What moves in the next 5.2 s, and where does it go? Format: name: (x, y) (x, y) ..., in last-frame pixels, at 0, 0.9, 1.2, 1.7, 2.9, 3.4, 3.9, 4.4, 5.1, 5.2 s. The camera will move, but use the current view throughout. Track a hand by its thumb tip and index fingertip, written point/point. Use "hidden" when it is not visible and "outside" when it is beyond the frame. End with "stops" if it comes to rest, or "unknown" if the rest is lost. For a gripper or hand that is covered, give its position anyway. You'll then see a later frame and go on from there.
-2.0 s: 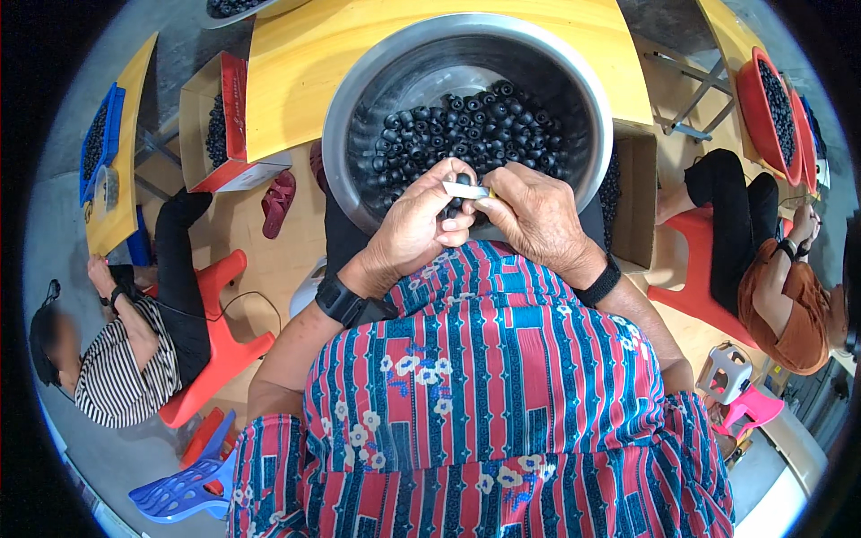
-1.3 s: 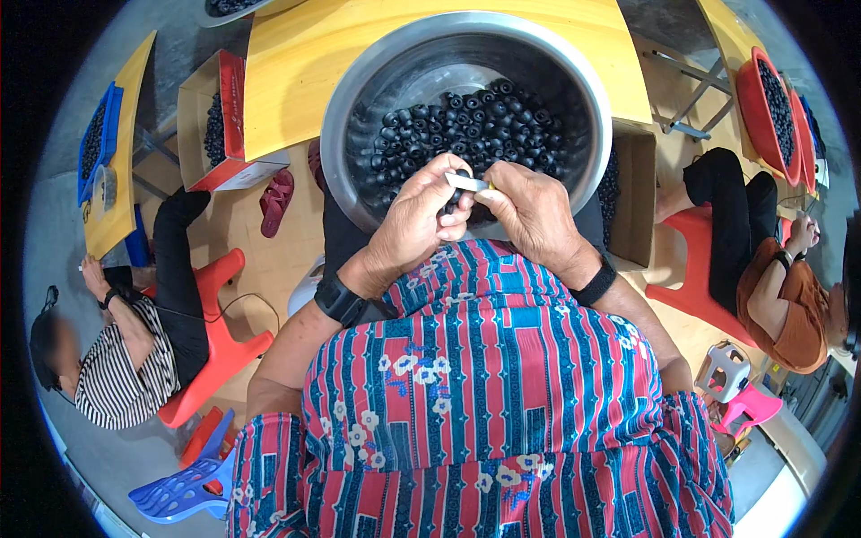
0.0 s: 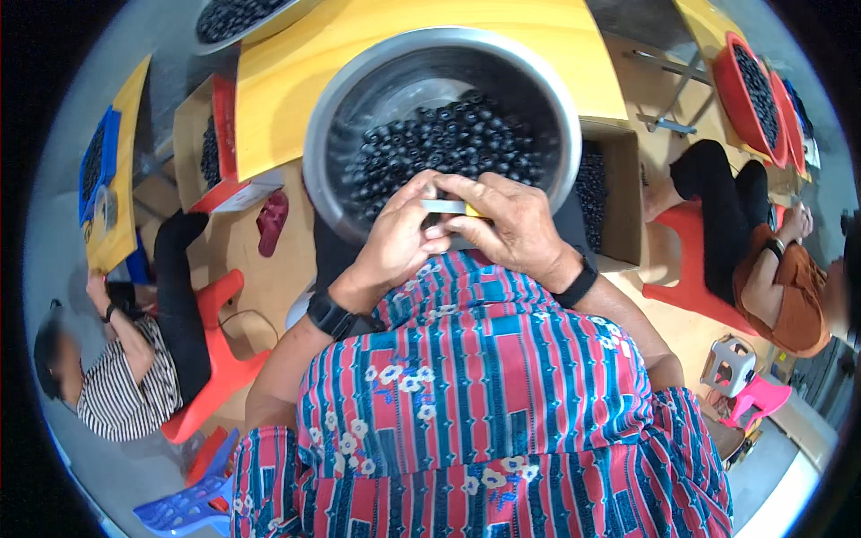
small yellow-handled knife: (457, 207) hidden hidden (500, 147) (479, 199) (477, 199) (479, 192) (477, 197) (457, 206) (457, 206)
handful of round black fruits: hidden hidden hidden hidden (467, 203) (465, 203) (459, 201) (459, 207) (446, 194) (445, 195)
left hand: (430, 184)/(448, 188) (634, 124)/(621, 119) (538, 123)/(551, 121) (408, 180)/(420, 152) (462, 201)/(463, 202) (446, 196)/(467, 207) (451, 202)/(465, 194) (445, 199)/(460, 204) (436, 195)/(454, 197) (436, 196)/(455, 198)
right hand: (453, 224)/(445, 180) (447, 181)/(447, 141) (455, 173)/(447, 164) (499, 164)/(491, 144) (459, 218)/(453, 186) (458, 217)/(447, 190) (461, 213)/(453, 183) (460, 218)/(457, 193) (459, 218)/(475, 205) (459, 218)/(474, 205)

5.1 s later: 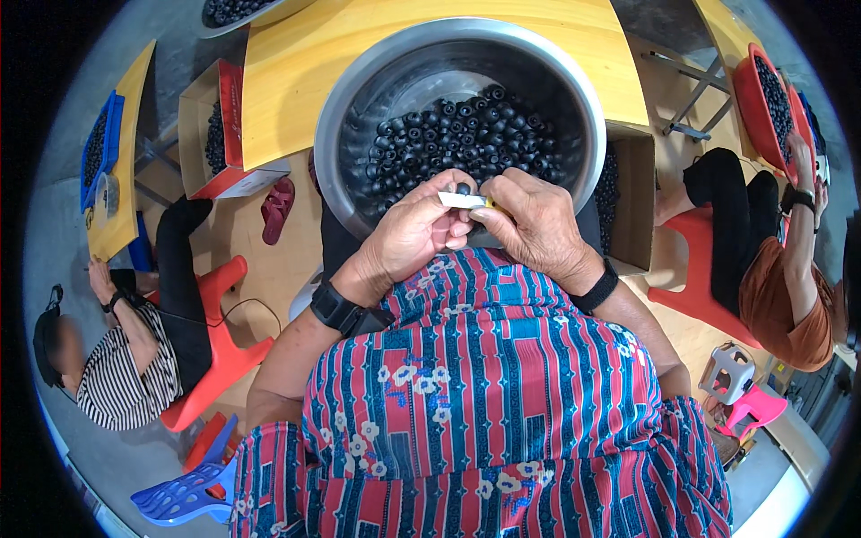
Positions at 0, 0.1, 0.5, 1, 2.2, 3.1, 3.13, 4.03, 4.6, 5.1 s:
small yellow-handled knife: (474, 202) (473, 202) (474, 201) (493, 161) (479, 192) (474, 200) (474, 200) (486, 179) (503, 156) (497, 156)
left hand: (453, 190)/(471, 193) (453, 191)/(472, 194) (453, 186)/(472, 196) (454, 179)/(472, 194) (444, 181)/(462, 184) (455, 187)/(473, 199) (455, 187)/(473, 199) (456, 184)/(476, 199) (432, 149)/(424, 111) (430, 140)/(428, 121)
right hand: (475, 215)/(492, 202) (476, 215)/(491, 202) (477, 212)/(491, 201) (498, 178)/(502, 179) (477, 208)/(475, 174) (477, 215)/(488, 200) (478, 214)/(488, 200) (485, 200)/(491, 189) (505, 173)/(505, 170) (502, 173)/(501, 171)

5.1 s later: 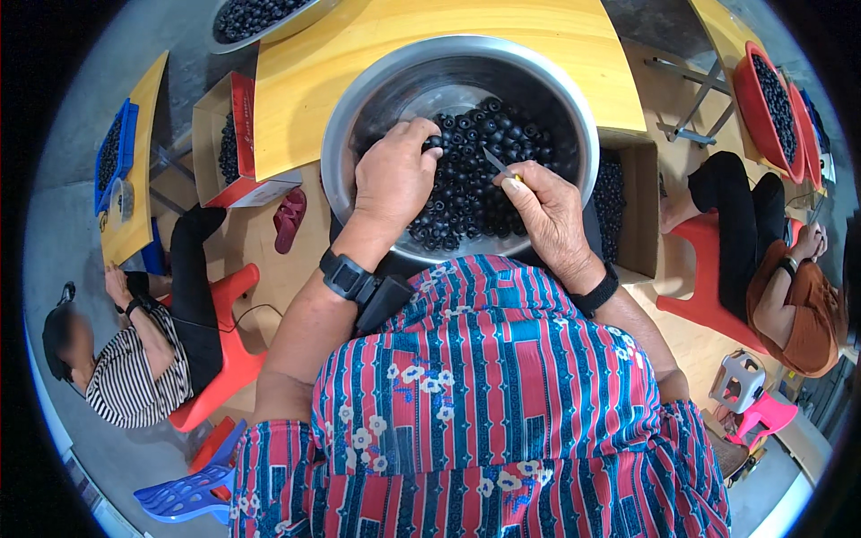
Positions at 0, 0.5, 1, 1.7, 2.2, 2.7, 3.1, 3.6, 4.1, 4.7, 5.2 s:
small yellow-handled knife: (502, 167) (501, 199) (497, 204) (478, 205) (479, 203) (496, 171) (505, 191) (478, 216) (495, 195) (482, 203) (481, 200)
handful of round black fruits: (432, 143) (479, 206) (480, 211) (466, 200) (466, 201) (465, 201) (469, 199) (458, 196) (463, 197) stops
left hand: (437, 152)/(435, 134) (476, 211)/(483, 210) (469, 197)/(483, 212) (456, 186)/(479, 203) (459, 187)/(478, 203) (456, 185)/(474, 202) (456, 184)/(479, 200) (449, 184)/(468, 189) (452, 183)/(473, 194) (461, 192)/(475, 202) (457, 185)/(473, 201)
right hand: (506, 184)/(506, 182) (486, 217)/(479, 190) (483, 216)/(480, 195) (481, 219)/(495, 207) (482, 215)/(496, 206) (501, 190)/(504, 190) (487, 204)/(488, 184) (482, 227)/(464, 182) (485, 210)/(485, 180) (482, 219)/(495, 204) (483, 214)/(495, 203)

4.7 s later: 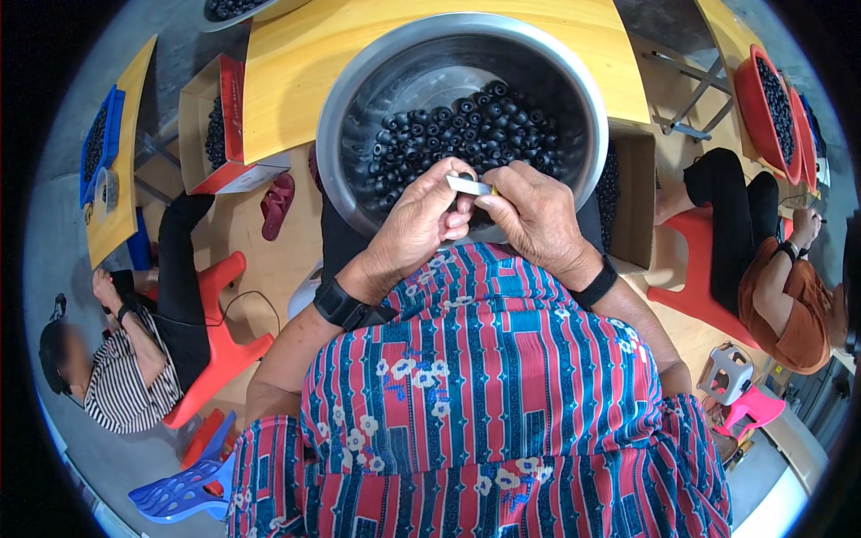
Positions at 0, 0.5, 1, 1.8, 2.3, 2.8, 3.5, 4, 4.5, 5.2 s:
small yellow-handled knife: (478, 188) (476, 186) (501, 179) (494, 182) (486, 172) (475, 193) (476, 189) (467, 180) (488, 153) (494, 145)
right hand: (477, 205)/(490, 190) (478, 199)/(491, 188) (481, 193)/(481, 167) (471, 202)/(476, 178) (486, 189)/(488, 180) (476, 208)/(486, 192) (476, 202)/(488, 191) (472, 190)/(483, 189) (495, 168)/(498, 171) (502, 163)/(498, 167)

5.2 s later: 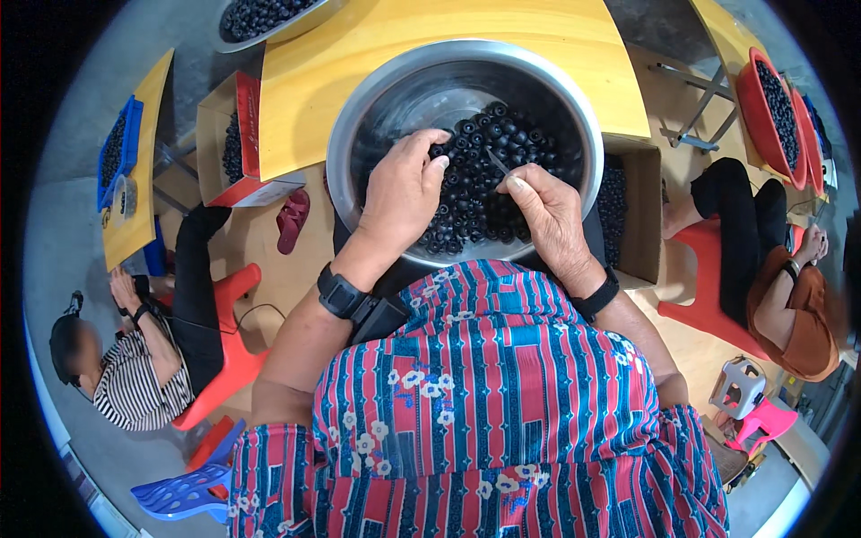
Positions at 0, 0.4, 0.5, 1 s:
small yellow-handled knife: (502, 165) (495, 167) (494, 166) (504, 196)
handful of round black fruits: hidden (440, 139) (437, 141) (483, 202)
left hand: (442, 159)/(447, 140) (440, 147)/(436, 126) (439, 148)/(435, 128) (473, 202)/(487, 200)
right hand: (509, 183)/(506, 187) (503, 185)/(502, 189) (502, 184)/(501, 188) (486, 211)/(486, 185)

